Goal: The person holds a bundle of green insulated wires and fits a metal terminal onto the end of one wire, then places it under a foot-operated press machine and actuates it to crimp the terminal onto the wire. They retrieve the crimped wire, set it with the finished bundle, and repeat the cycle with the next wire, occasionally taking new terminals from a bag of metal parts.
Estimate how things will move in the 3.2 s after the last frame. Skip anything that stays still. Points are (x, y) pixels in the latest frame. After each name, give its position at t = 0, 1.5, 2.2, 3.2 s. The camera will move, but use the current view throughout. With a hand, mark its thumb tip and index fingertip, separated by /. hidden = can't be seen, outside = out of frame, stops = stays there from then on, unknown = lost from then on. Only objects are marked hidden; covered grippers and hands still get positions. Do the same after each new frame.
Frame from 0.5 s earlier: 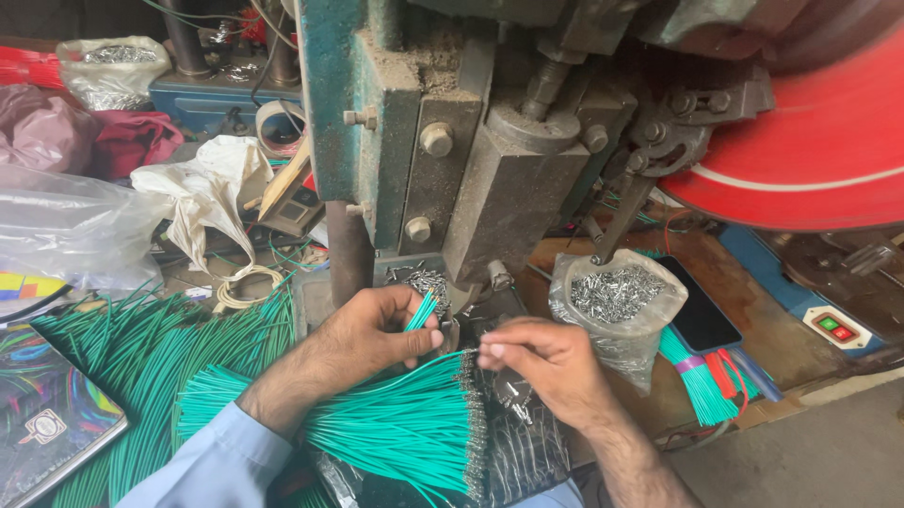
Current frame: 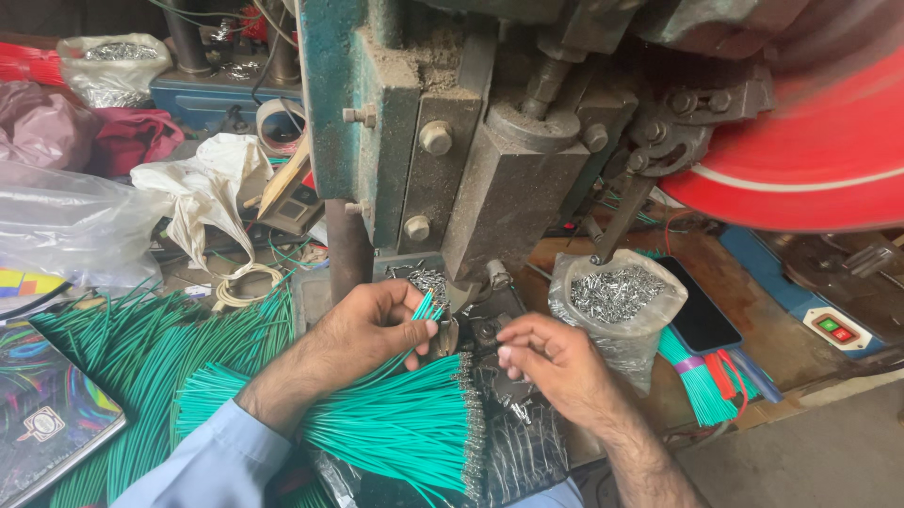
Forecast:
right hand: (504, 350)/(499, 345) (511, 360)/(509, 360) (467, 325)/(461, 315) (521, 372)/(517, 365)

